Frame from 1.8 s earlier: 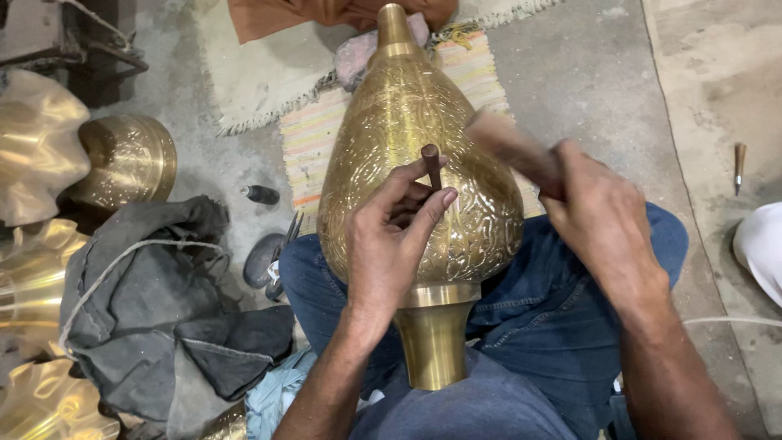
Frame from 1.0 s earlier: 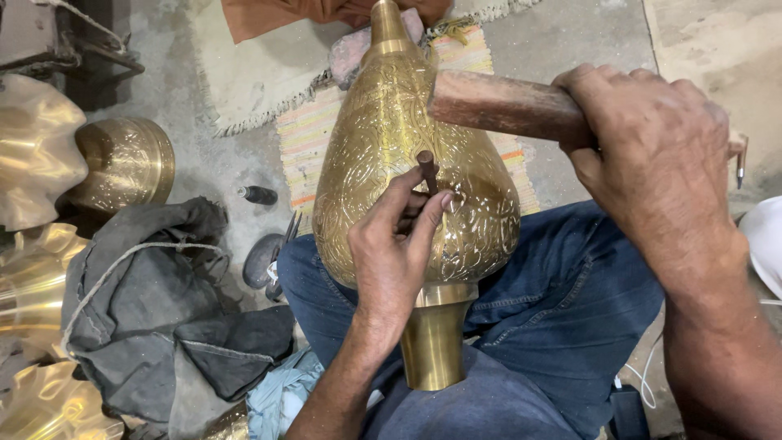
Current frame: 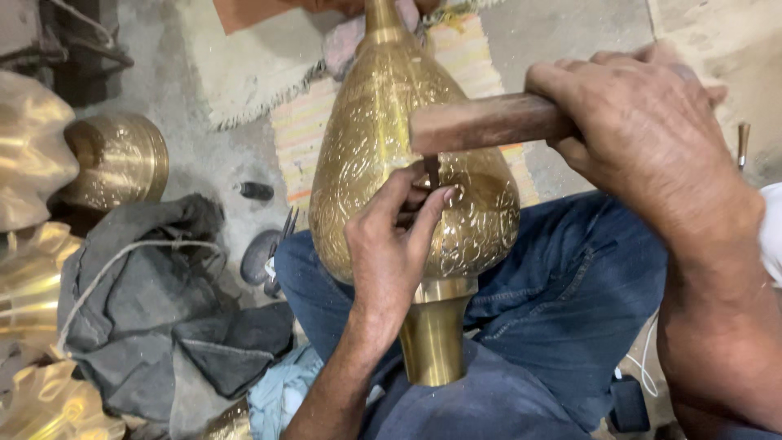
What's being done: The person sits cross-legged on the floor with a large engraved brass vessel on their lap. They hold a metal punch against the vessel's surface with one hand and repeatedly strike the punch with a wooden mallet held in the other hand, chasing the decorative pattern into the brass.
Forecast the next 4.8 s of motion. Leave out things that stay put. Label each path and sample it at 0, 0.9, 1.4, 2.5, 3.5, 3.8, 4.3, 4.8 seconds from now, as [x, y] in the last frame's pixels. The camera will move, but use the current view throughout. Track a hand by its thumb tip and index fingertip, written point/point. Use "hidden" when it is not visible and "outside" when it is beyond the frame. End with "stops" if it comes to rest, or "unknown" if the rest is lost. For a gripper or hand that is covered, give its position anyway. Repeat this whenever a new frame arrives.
wooden mallet: [532, 117] [524, 97] [537, 129] [556, 70] [520, 118] [522, 141] [588, 102] [569, 142]
dark metal punch: [433, 172] [429, 169] [432, 172] [428, 169] [433, 168] [434, 176] [453, 174] [456, 176]
left hand: [445, 194]/[426, 176] [441, 197]/[424, 165] [444, 200]/[430, 178] [439, 199]/[422, 165] [444, 199]/[427, 164] [445, 207]/[436, 176] [454, 209]/[449, 176] [457, 209]/[452, 173]
right hand: [557, 128]/[549, 88] [529, 132]/[541, 93] [560, 147]/[560, 111] [535, 120]/[559, 64] [550, 135]/[561, 108] [540, 176]/[553, 144] [575, 126]/[608, 106] [590, 172]/[597, 144]

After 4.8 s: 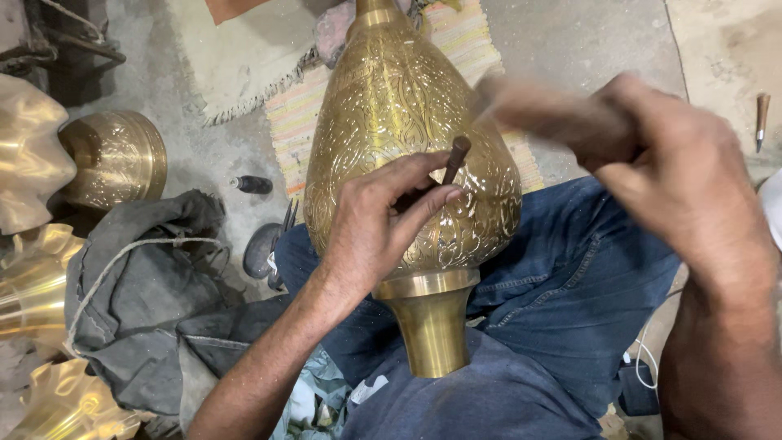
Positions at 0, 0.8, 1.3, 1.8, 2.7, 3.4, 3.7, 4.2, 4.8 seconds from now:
wooden mallet: [574, 121] [581, 87] [541, 134] [546, 132] [572, 117] [548, 128] [546, 130] [537, 132] [589, 74]
right hand: [597, 152]/[603, 123] [564, 142]/[581, 117] [571, 163]/[577, 123] [569, 161]/[575, 136] [574, 156]/[572, 128] [570, 161]/[566, 125] [567, 135]/[572, 120] [562, 149]/[558, 130] [560, 140]/[572, 112]

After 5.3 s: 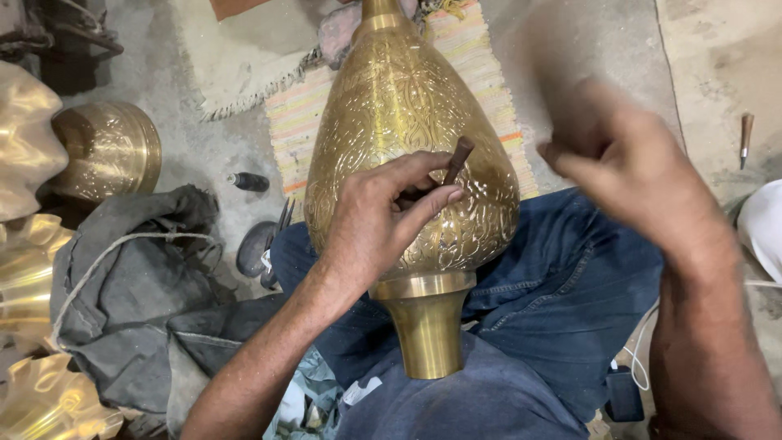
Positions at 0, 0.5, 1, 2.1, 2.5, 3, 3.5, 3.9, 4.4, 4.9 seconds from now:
wooden mallet: [569, 92] [542, 140] [536, 138] [580, 96] [516, 162] [610, 88] [570, 123] [579, 88] [541, 141] [540, 140]
right hand: [560, 161]/[581, 148] [567, 163]/[571, 135] [558, 165]/[566, 135] [548, 165]/[565, 152] [531, 196]/[542, 161] [567, 154]/[588, 152] [564, 163]/[562, 135] [558, 138]/[584, 129] [562, 164]/[566, 134] [558, 165]/[566, 138]

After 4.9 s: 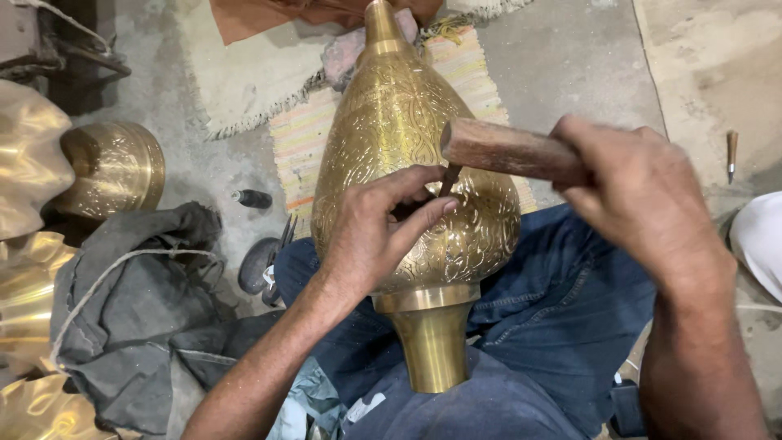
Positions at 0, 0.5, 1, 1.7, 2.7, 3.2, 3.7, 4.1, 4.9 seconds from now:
wooden mallet: [538, 156] [644, 90] [595, 127] [536, 167] [545, 172] [548, 176] [547, 170] [559, 155] [555, 146]
dark metal punch: [448, 178] [448, 175] [452, 177] [453, 177] [456, 178] [456, 178] [460, 177] [418, 153] [445, 177]
left hand: [451, 209]/[444, 176] [447, 207]/[443, 174] [449, 207]/[445, 173] [451, 206]/[450, 171] [452, 206]/[453, 169] [451, 208]/[455, 172] [454, 207]/[458, 168] [421, 179]/[422, 157] [444, 213]/[443, 180]
right hand: [555, 181]/[562, 154] [573, 128]/[587, 120] [554, 156]/[576, 139] [557, 189]/[559, 163] [566, 208]/[574, 176] [560, 211]/[569, 185] [567, 205]/[575, 176] [576, 181]/[582, 153] [565, 169]/[569, 136]

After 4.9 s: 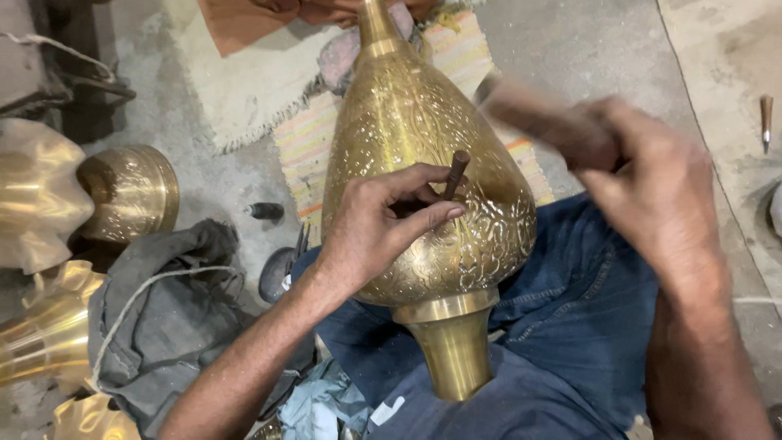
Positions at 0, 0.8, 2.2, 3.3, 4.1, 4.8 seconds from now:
wooden mallet: [568, 132] [556, 149] [629, 104] [564, 134] [616, 99] [599, 109]
right hand: [580, 155]/[583, 121] [582, 176]/[587, 150] [577, 150]/[584, 162] [580, 167]/[570, 140] [570, 157]/[584, 145] [572, 151]/[597, 142]

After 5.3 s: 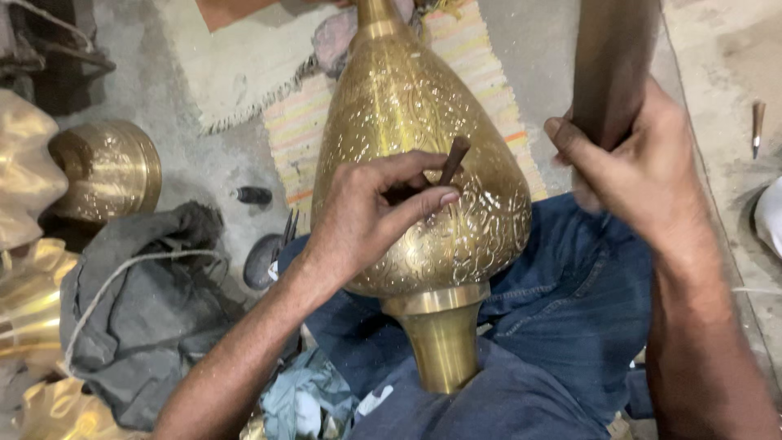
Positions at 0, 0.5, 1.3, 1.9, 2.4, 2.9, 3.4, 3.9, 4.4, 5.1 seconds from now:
wooden mallet: [608, 83] [572, 129] [532, 140] [654, 353] [553, 190] [467, 51] outside [491, 32] [466, 43] outside
dark metal punch: [452, 163] [452, 164] [366, 144] [406, 143] [421, 138] [410, 148] [415, 147] [413, 148] [400, 150] [398, 148]
left hand: [447, 199]/[448, 168] [450, 200]/[451, 166] [390, 165]/[379, 138] [432, 168]/[420, 144] [436, 166]/[423, 143] [424, 177]/[407, 150] [432, 178]/[416, 148] [430, 180]/[415, 149] [416, 180]/[403, 154] [415, 176]/[402, 146]
right hand: [559, 127]/[574, 116] [587, 157]/[579, 129] [550, 168]/[560, 134] [601, 247]/[615, 234] [695, 157]/[708, 121] [499, 62]/[487, 25] [511, 54]/[502, 13] [525, 71]/[525, 36] [510, 77]/[492, 40] [493, 65]/[484, 33]

